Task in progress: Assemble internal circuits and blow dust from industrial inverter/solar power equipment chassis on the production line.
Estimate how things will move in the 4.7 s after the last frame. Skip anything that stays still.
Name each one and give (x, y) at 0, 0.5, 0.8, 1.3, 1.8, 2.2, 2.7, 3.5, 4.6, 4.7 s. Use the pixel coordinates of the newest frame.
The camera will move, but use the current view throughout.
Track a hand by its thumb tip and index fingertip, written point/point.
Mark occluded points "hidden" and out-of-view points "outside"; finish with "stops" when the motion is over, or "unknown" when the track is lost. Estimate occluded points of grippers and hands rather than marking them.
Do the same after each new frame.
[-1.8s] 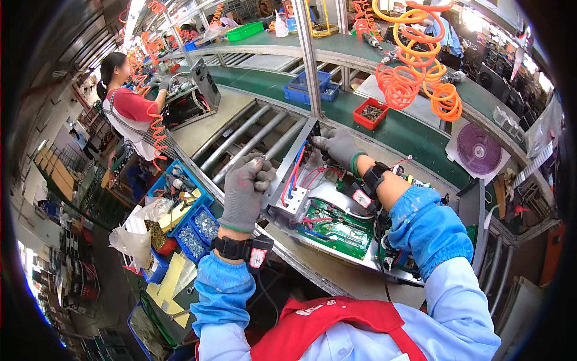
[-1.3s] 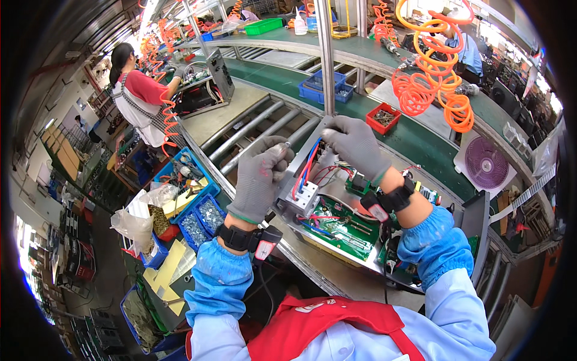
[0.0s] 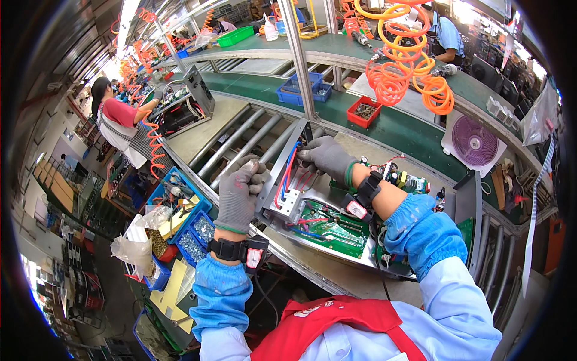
small metal fastener: hidden hidden hidden hidden hidden hidden hidden (232, 194) (280, 177) (281, 176)
left hand: (253, 162)/(257, 159) (253, 162)/(257, 159) (255, 161)/(257, 158) (276, 156)/(283, 151) (200, 221)/(204, 215) (197, 236)/(192, 232) (193, 247)/(193, 247) (227, 199)/(232, 185) (274, 185)/(277, 175) (275, 185)/(277, 174)
right hand: (301, 153)/(303, 160) (301, 153)/(306, 159) (295, 150)/(295, 160) (289, 159)/(292, 157) (305, 155)/(304, 161) (316, 142)/(317, 147) (324, 135)/(325, 143) (284, 188)/(284, 191) (287, 182)/(285, 182) (287, 181)/(285, 182)

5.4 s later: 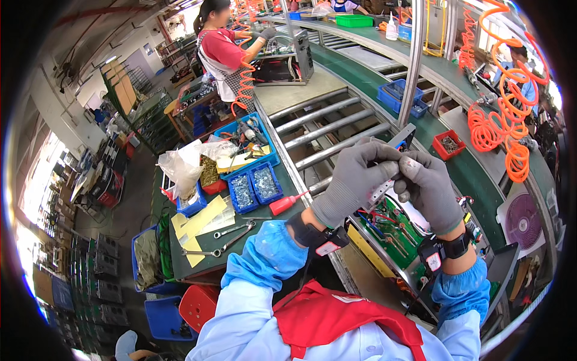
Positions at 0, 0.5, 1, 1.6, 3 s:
left hand: (393, 167)/(398, 157) (409, 137)/(409, 127) (397, 146)/(394, 138) (393, 142)/(393, 135) (394, 142)/(387, 134)
right hand: (406, 158)/(393, 161) (423, 146)/(419, 151) (403, 153)/(398, 155) (404, 156)/(400, 158) (387, 148)/(385, 151)

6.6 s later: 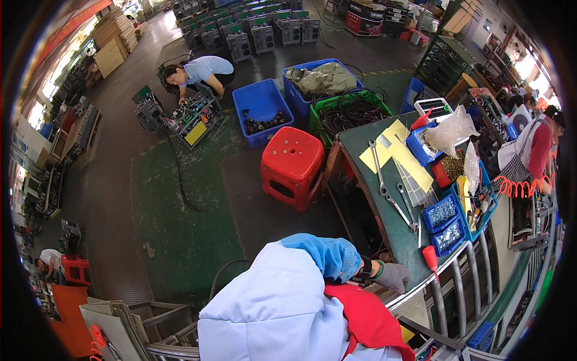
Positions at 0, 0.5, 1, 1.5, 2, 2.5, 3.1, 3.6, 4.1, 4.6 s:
red glue squeeze bottle: (430, 258) (430, 258) (430, 258) (430, 259) (416, 278) (219, 217) (147, 151) (145, 116) (162, 91) (173, 91)
left hand: (400, 293)/(400, 290) (397, 293)/(398, 289) (399, 278)/(399, 275) (422, 258)/(429, 249) (405, 283)/(409, 271) (220, 226)/(217, 224) (144, 149)/(151, 146) (139, 112)/(147, 114) (147, 129)/(149, 131) (150, 144)/(150, 147)

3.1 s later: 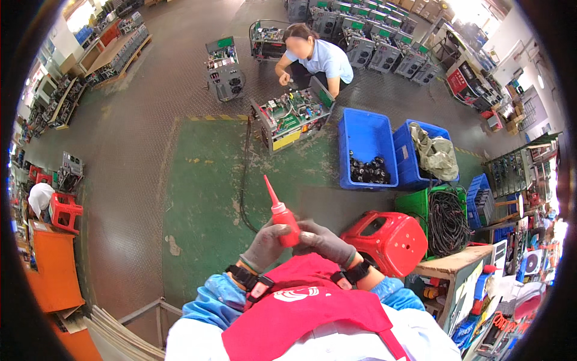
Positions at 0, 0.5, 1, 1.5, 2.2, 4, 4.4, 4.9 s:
red glue squeeze bottle: (285, 223) (263, 120) (284, 77) (284, 75) (286, 86) stops
left hand: (289, 228)/(295, 218) (260, 113)/(268, 118) (235, 117)/(236, 121) (225, 133)/(224, 136) (231, 141)/(229, 143) stops
right hand: (306, 234)/(297, 228) (267, 113)/(266, 124) (280, 72)/(287, 73) (281, 72)/(286, 70) (283, 82)/(288, 82) stops

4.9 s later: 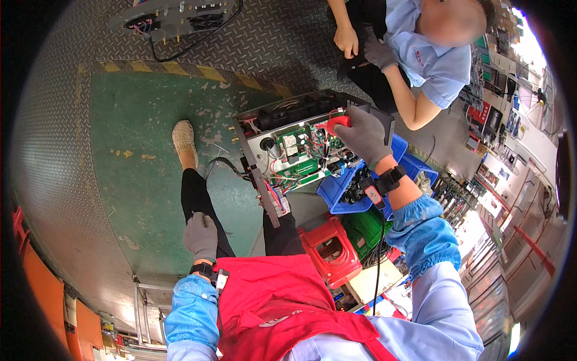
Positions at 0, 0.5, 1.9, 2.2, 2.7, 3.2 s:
red glue squeeze bottle: (337, 125) (359, 175) (349, 160) (360, 170) (347, 173) (320, 211)
left hand: (206, 217)/(202, 218) (208, 217)/(203, 219) (244, 147)/(236, 149) (241, 147)/(233, 150) (241, 145)/(232, 147) (244, 139)/(235, 142)
right hand: (339, 127)/(348, 122) (373, 177)/(357, 180) (360, 163)/(356, 162) (372, 174)/(361, 173) (358, 178)/(349, 178) (333, 216)/(320, 213)

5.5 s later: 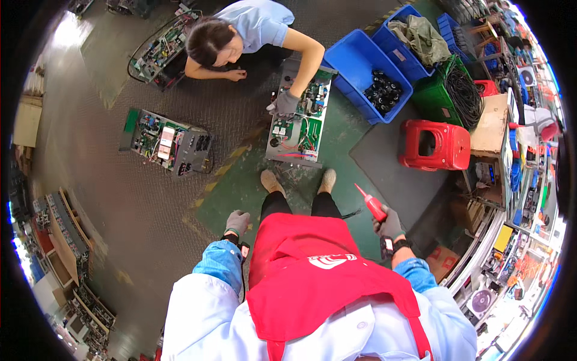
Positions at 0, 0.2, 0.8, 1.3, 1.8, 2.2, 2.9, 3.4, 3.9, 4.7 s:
red glue squeeze bottle: (374, 207) (381, 218) (417, 233) (409, 255) (408, 226) (367, 156) (335, 118) (304, 91) (344, 129) (347, 83)
left hand: (247, 214)/(248, 216) (252, 212)/(254, 214) (318, 233)/(314, 231) (336, 236)/(329, 231) (293, 289)/(290, 287) (278, 315)/(278, 317) (292, 241)/(291, 240) (285, 258)/(286, 257) (285, 248)/(287, 247) (263, 257)/(264, 256)
right hand: (382, 203)/(376, 207) (390, 216)/(384, 219) (423, 233)/(418, 234) (414, 256)/(409, 257) (417, 224)/(411, 228) (371, 155)/(373, 157) (338, 117)/(340, 121) (306, 92)/(314, 93) (349, 126)/(343, 132) (356, 88)/(342, 92)

